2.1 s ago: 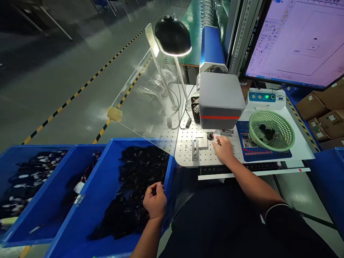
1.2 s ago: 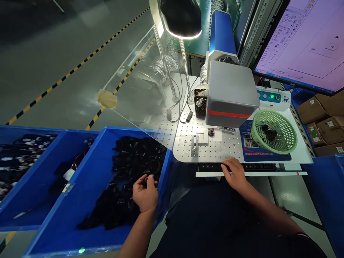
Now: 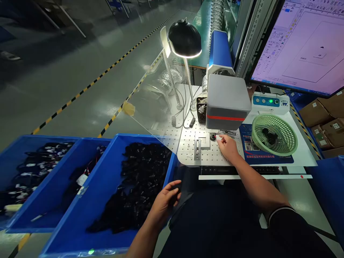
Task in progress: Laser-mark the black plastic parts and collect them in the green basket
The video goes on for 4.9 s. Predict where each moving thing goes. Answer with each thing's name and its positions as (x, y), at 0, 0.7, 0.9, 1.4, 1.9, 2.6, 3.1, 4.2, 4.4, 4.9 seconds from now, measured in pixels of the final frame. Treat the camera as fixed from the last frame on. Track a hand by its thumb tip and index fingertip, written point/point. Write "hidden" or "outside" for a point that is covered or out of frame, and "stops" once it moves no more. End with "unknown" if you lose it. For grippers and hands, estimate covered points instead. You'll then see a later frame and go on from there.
small round black plastic part: (213, 137) (261, 130) hidden hidden hidden hidden hidden hidden hidden hidden
small round black plastic part: hidden (192, 188) (196, 187) (198, 186) (215, 142) (213, 136) stops
left hand: (179, 186)/(180, 182) (197, 193)/(197, 182) (200, 192)/(200, 177) (200, 193)/(202, 175) (170, 175)/(167, 174) (160, 185)/(159, 183) (160, 184)/(159, 183) (162, 186)/(156, 181) (161, 182)/(154, 181) (152, 180)/(156, 183)
right hand: (218, 140)/(218, 137) (260, 130)/(262, 129) (239, 149)/(239, 146) (199, 193)/(198, 190) (215, 141)/(215, 141) (214, 139)/(215, 136) (214, 139)/(214, 136) (224, 174)/(220, 171) (223, 178)/(219, 173) (232, 155)/(230, 152)

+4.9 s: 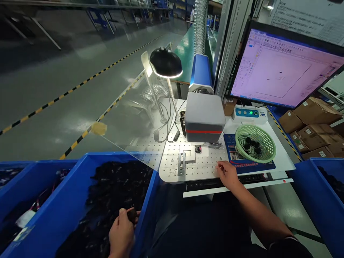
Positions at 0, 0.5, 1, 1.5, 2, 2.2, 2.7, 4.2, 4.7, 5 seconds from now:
small round black plastic part: (132, 215) (127, 209) (131, 207) (133, 209) (167, 201) (178, 201) (202, 157) (198, 149) stops
left hand: (127, 207)/(133, 209) (138, 200)/(131, 203) (138, 200)/(132, 197) (143, 201)/(135, 199) (164, 194)/(175, 194) (175, 193)/(184, 196) (121, 205)/(110, 205) unknown
right hand: (218, 167)/(216, 164) (219, 162)/(217, 161) (215, 160)/(214, 158) (202, 152)/(200, 150) (226, 161)/(227, 156) (189, 200)/(185, 194) (203, 159)/(203, 158) (198, 152)/(199, 148) stops

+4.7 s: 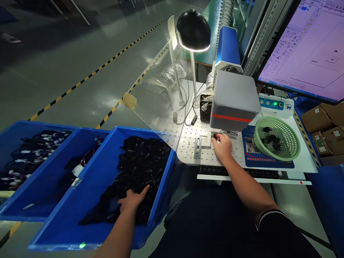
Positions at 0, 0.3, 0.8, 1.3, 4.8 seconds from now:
left hand: (149, 183)/(129, 191) (149, 183)/(130, 190) (147, 184)/(128, 192) (146, 186)/(133, 190) (166, 180)/(174, 185)
right hand: (214, 138)/(215, 136) (214, 138)/(215, 136) (215, 138)/(215, 136) (222, 149)/(223, 145) (253, 137)/(252, 137)

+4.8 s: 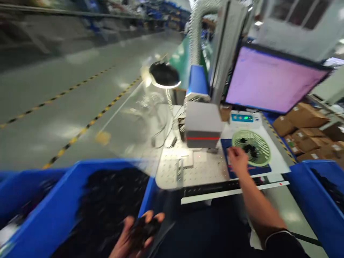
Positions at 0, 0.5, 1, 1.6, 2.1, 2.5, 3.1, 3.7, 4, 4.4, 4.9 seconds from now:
handful of black plastic parts: (143, 231) (174, 229) (180, 223) (150, 227) (150, 226) (150, 225) stops
small round black plastic part: hidden (175, 215) (193, 179) (199, 161) (195, 156) stops
left hand: (143, 214)/(153, 218) (168, 204)/(183, 220) (178, 205)/(186, 214) (149, 223)/(153, 217) (147, 221)/(152, 216) (147, 220)/(153, 215) (147, 220)/(153, 215) (147, 219)/(153, 214) (147, 219)/(153, 214) (147, 224)/(152, 214) (147, 224)/(152, 214)
right hand: (229, 150)/(229, 150) (187, 207)/(182, 199) (193, 177)/(193, 178) (201, 157)/(203, 155) (197, 158)/(196, 156) (196, 157)/(197, 154) (196, 157)/(197, 153) (196, 157)/(197, 153) (196, 157)/(197, 153) (210, 180)/(206, 176) (213, 196)/(207, 191)

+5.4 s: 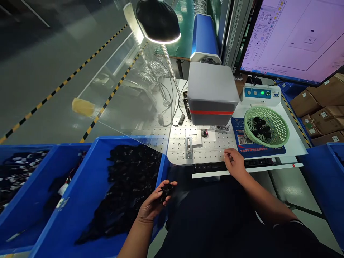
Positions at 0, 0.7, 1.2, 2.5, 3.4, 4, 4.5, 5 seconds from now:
handful of black plastic parts: (166, 191) (165, 192) (168, 192) (193, 191) (161, 192) stops
small round black plastic part: hidden hidden hidden (197, 181) (206, 137) (205, 133) stops
left hand: (163, 193)/(168, 183) (162, 191)/(167, 183) (166, 192)/(168, 184) (198, 178)/(200, 176) (160, 189)/(166, 183) stops
right hand: (226, 156)/(223, 153) (224, 147)/(222, 146) (205, 135)/(205, 131) (201, 183)/(197, 181) (208, 140)/(207, 135) (206, 137)/(206, 136) (205, 136)/(205, 135) (205, 136)/(206, 133)

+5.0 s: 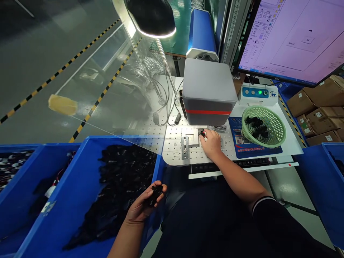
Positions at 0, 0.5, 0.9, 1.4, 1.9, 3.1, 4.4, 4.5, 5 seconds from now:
handful of black plastic parts: (154, 195) (154, 195) (155, 195) (155, 195) (154, 195) (150, 196) (168, 192) (171, 192) (188, 183)
left hand: (153, 191)/(160, 184) (153, 191)/(160, 184) (152, 191)/(160, 184) (152, 191)/(160, 184) (151, 191)/(160, 184) (146, 190)/(157, 186) (167, 190)/(175, 183) (171, 190)/(177, 182) (190, 182)/(190, 174)
right hand: (202, 136)/(202, 132) (202, 135)/(202, 134) (202, 135)/(202, 133) (202, 136)/(202, 132) (205, 140)/(206, 134) (217, 147)/(216, 145) (202, 135)/(200, 133) (206, 135)/(206, 133) (221, 150)/(221, 146)

